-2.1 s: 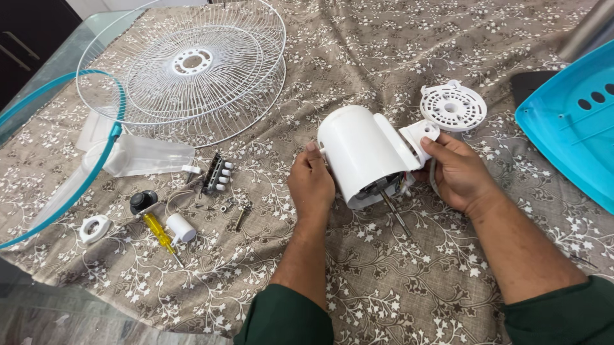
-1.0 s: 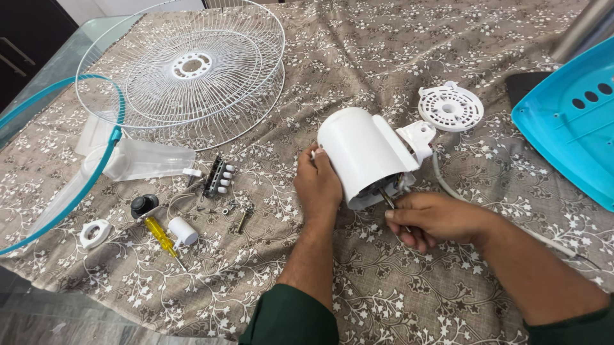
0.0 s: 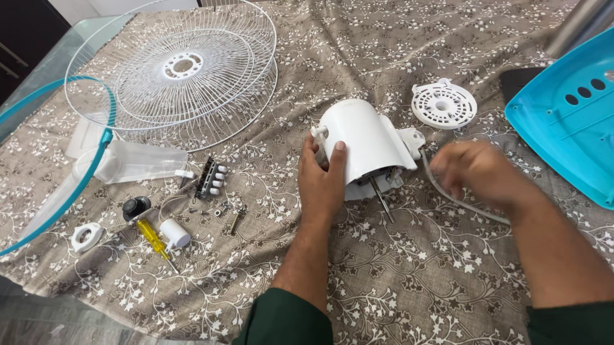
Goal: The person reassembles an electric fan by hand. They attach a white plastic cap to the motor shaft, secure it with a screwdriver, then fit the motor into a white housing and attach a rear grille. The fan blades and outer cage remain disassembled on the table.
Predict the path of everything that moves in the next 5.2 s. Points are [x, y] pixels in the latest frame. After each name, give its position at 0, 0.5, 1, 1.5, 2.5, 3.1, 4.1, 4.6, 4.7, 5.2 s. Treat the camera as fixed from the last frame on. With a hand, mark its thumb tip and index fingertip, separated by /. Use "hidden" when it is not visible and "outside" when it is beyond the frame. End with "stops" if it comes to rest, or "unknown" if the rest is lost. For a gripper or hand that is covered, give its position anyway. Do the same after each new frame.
white fan motor housing with cord: [363, 147] [363, 146] [366, 146] [368, 142] [365, 141] [364, 137] [362, 137] [363, 136] [363, 137] [357, 134]
round white vented motor cover: [444, 104] [447, 116] [463, 106] [453, 237] [398, 227] [408, 245] [410, 205] [419, 180] [422, 183] [400, 218]
left hand: [339, 146]/[308, 136] [336, 144]/[318, 138] [342, 148]/[301, 127] [381, 174]/[361, 135] [381, 165]/[360, 134] [377, 162]/[355, 133] [374, 160]/[352, 134] [378, 163]/[354, 133] [377, 163]/[353, 134] [355, 151]/[339, 128]
right hand: [434, 170]/[429, 169] [442, 158]/[455, 123] [475, 129]/[467, 119] [457, 207]/[420, 189] [415, 225]/[414, 214] [426, 227]/[402, 205] [430, 209]/[412, 188] [431, 169]/[418, 154] [432, 176]/[417, 152] [419, 218]/[406, 196]

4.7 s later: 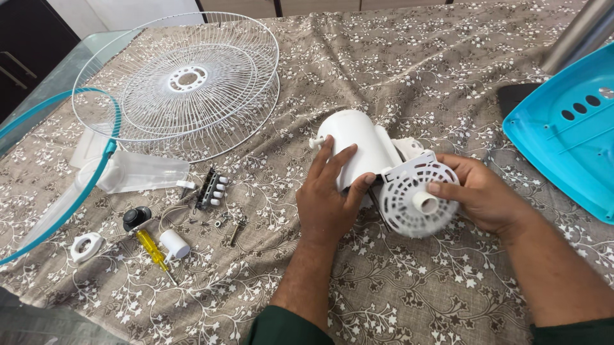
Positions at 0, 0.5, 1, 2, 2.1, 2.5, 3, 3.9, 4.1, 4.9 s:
white fan motor housing with cord: [361, 150] [355, 148] [350, 148] [353, 146] [352, 146] [352, 146] [380, 138] [369, 145] [373, 146] [379, 144]
round white vented motor cover: [419, 196] [398, 231] [380, 221] [379, 184] [379, 183] [380, 187] [391, 184] [390, 188] [393, 189] [394, 189]
left hand: [374, 176]/[351, 148] [353, 165]/[337, 142] [338, 159]/[324, 140] [350, 163]/[333, 144] [350, 164]/[332, 146] [352, 165]/[322, 143] [376, 178]/[343, 149] [371, 180]/[338, 141] [377, 183]/[349, 142] [376, 180]/[353, 145]
right hand: [429, 189]/[414, 165] [417, 231]/[404, 208] [390, 217]/[394, 209] [396, 191]/[416, 177] [394, 186]/[411, 169] [396, 188]/[391, 176] [416, 181]/[419, 171] [419, 178]/[406, 149] [420, 177]/[412, 152] [430, 177]/[413, 146]

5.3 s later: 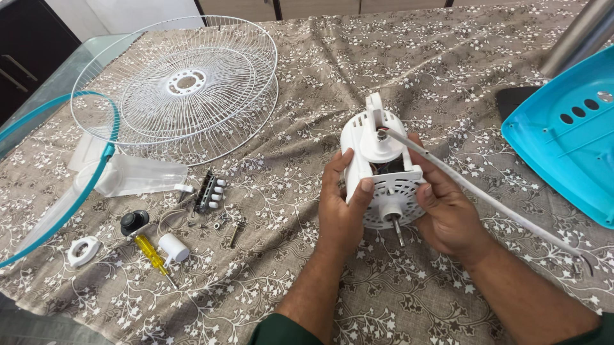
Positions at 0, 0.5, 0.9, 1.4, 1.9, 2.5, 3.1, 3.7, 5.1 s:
white fan motor housing with cord: [376, 151] [376, 153] [376, 153] [395, 152] [399, 161] [379, 162] [394, 159] [395, 158] [387, 165]
round white vented motor cover: [391, 198] [392, 199] [391, 197] [420, 180] [432, 180] [410, 186] [407, 192] [403, 191] [407, 206]
left hand: [367, 181]/[348, 153] [370, 183]/[350, 156] [373, 180]/[351, 159] [393, 194]/[366, 153] [415, 235]/[390, 154] [393, 208]/[331, 135] [383, 200]/[354, 148] [379, 199]/[360, 149] [399, 198]/[369, 154]
right hand: [422, 187]/[405, 150] [421, 187]/[411, 143] [419, 180]/[407, 155] [456, 157]/[432, 149] [464, 153]/[417, 142] [445, 161]/[415, 153] [433, 198]/[393, 173] [422, 197]/[397, 160] [425, 184]/[405, 154]

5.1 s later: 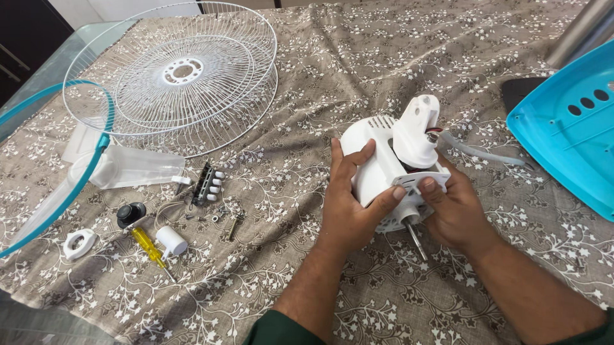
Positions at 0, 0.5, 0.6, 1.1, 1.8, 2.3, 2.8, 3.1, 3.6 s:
left hand: [401, 192]/[370, 146] [394, 182]/[368, 146] [395, 180]/[366, 145] [395, 174]/[365, 147] [386, 182]/[364, 149] [387, 183]/[367, 151] [403, 200]/[383, 157] [400, 199]/[382, 157] [393, 197]/[383, 154]
right hand: [428, 178]/[406, 147] [421, 175]/[409, 150] [420, 177]/[409, 151] [417, 176]/[408, 153] [410, 177]/[417, 145] [409, 181]/[418, 152] [415, 182]/[429, 153] [411, 185]/[431, 155] [409, 183]/[430, 153]

